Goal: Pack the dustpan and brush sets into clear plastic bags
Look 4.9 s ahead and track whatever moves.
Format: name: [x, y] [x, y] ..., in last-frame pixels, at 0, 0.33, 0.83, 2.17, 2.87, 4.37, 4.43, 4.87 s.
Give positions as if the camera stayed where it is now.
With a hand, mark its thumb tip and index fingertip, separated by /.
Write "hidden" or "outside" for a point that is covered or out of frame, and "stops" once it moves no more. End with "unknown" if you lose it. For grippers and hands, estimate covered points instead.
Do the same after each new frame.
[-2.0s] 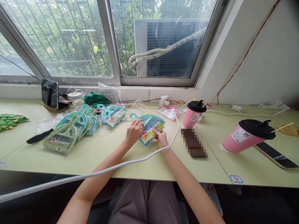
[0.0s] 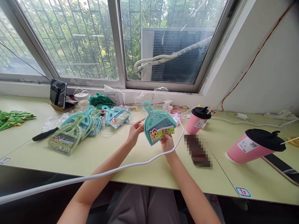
teal dustpan and brush set in clear bag: [158, 125] [161, 125] [167, 122] [148, 134] [155, 130] [153, 132] [152, 132] [150, 133]
left hand: [146, 123]/[146, 118] [149, 128]/[146, 119] [151, 138]/[153, 129] [141, 120]/[152, 128] [140, 126]/[141, 125] unknown
right hand: [164, 129]/[164, 127] [166, 129]/[166, 126] [171, 128]/[171, 125] [157, 132]/[160, 129] [163, 130]/[167, 126] [161, 130]/[161, 130] [160, 130]/[161, 129] [158, 130]/[159, 124]

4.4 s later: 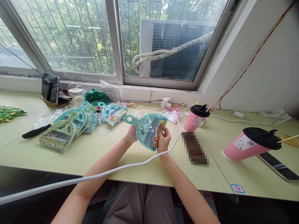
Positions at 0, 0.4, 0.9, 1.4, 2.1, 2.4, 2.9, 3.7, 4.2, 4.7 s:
teal dustpan and brush set in clear bag: [150, 129] [147, 131] [145, 129] [149, 127] [156, 127] [157, 127] [157, 127] [155, 131] [155, 129] [152, 126]
left hand: [137, 116]/[150, 119] [134, 115]/[145, 113] [129, 114]/[140, 110] [123, 112]/[132, 112] [159, 129]/[156, 127] [155, 127]/[156, 128] [154, 127]/[153, 128] [152, 127]/[151, 129] [153, 128]/[153, 129] [160, 136]/[157, 136]
right hand: [158, 128]/[159, 126] [156, 128]/[157, 121] [151, 134]/[155, 119] [156, 131]/[161, 119] [158, 130]/[163, 122] [157, 131]/[167, 121] [157, 130]/[165, 124] [162, 135]/[164, 130] [162, 134]/[165, 133] [162, 132]/[163, 134]

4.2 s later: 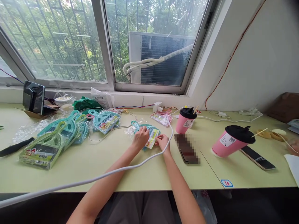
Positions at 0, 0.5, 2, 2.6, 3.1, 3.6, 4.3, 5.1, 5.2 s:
teal dustpan and brush set in clear bag: [149, 134] [145, 132] [143, 130] [143, 133] [147, 133] [152, 130] [153, 126] stops
left hand: [147, 133]/[147, 135] [154, 140]/[151, 141] [144, 134]/[145, 136] [128, 124]/[126, 124] [137, 128]/[136, 130] [145, 132]/[141, 126] [146, 132]/[142, 125] [145, 133]/[146, 127] [148, 131]/[150, 128]
right hand: [156, 138]/[158, 137] [156, 137]/[156, 138] [150, 135]/[148, 141] [152, 137]/[151, 141] [153, 136]/[154, 137] [159, 131]/[159, 134] [159, 132]/[162, 131] [157, 132]/[160, 136] [156, 132]/[159, 137]

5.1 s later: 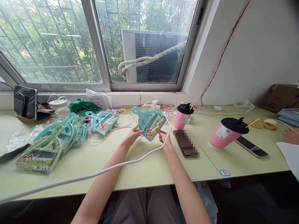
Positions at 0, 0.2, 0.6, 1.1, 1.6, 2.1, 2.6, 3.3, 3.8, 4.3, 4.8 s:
teal dustpan and brush set in clear bag: [151, 124] [150, 124] [153, 122] [145, 129] [146, 132] [148, 134] [146, 135] [146, 130] [147, 127] [145, 140] [145, 143]
left hand: [144, 131]/[145, 125] [147, 129]/[149, 126] [149, 133]/[153, 131] [126, 121]/[134, 119] [137, 126]/[139, 126] [139, 127]/[142, 129] [137, 128]/[142, 128] unknown
right hand: [155, 129]/[159, 133] [154, 129]/[158, 134] [158, 128]/[160, 133] [153, 133]/[153, 133] [155, 133]/[155, 132] [155, 134]/[158, 133] [153, 133]/[154, 130] [164, 128]/[162, 126] [157, 129]/[158, 128] [155, 132]/[156, 127] [155, 134]/[155, 133]

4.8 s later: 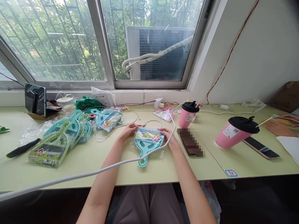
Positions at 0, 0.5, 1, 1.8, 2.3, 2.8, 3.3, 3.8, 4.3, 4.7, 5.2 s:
teal dustpan and brush set in clear bag: [149, 141] [149, 142] [150, 148] [152, 149] [142, 118] [139, 114] [145, 116] [150, 119] [147, 120] [148, 120] [129, 117]
left hand: [139, 128]/[138, 129] [136, 124]/[136, 130] [139, 145]/[144, 140] [143, 142]/[146, 138] [136, 124]/[137, 122] [141, 126]/[142, 123] [132, 120]/[136, 116] [138, 122]/[140, 119] [140, 123]/[141, 122] [140, 123]/[140, 124] [118, 117]/[119, 119]
right hand: [159, 132]/[159, 130] [161, 128]/[161, 131] [156, 136]/[160, 128] [157, 132]/[159, 128] [166, 123]/[161, 119] [150, 114]/[150, 108] [160, 116]/[156, 111] [161, 118]/[158, 113] [156, 123]/[158, 116] [156, 121]/[156, 122] [162, 119]/[154, 118]

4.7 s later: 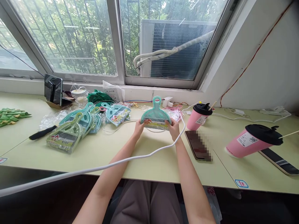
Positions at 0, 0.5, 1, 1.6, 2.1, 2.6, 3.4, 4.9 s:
teal dustpan and brush set in clear bag: [156, 118] [137, 113] [116, 113] [121, 116] stops
pink dustpan and brush set in clear bag: [174, 114] [174, 114] [174, 114] [174, 114] [171, 111] [148, 123] [149, 138] [149, 147]
left hand: [148, 120]/[148, 121] [127, 112]/[128, 115] [117, 114]/[104, 112] [140, 125]/[143, 122] [137, 123]/[138, 124] [141, 119]/[139, 116] [150, 123]/[148, 129] [153, 133]/[156, 133]
right hand: [165, 120]/[164, 121] [171, 119]/[162, 117] [164, 120]/[159, 122] [167, 123]/[164, 121] [172, 118]/[170, 119] [169, 119]/[166, 116] [156, 129]/[154, 127] [160, 129]/[159, 131]

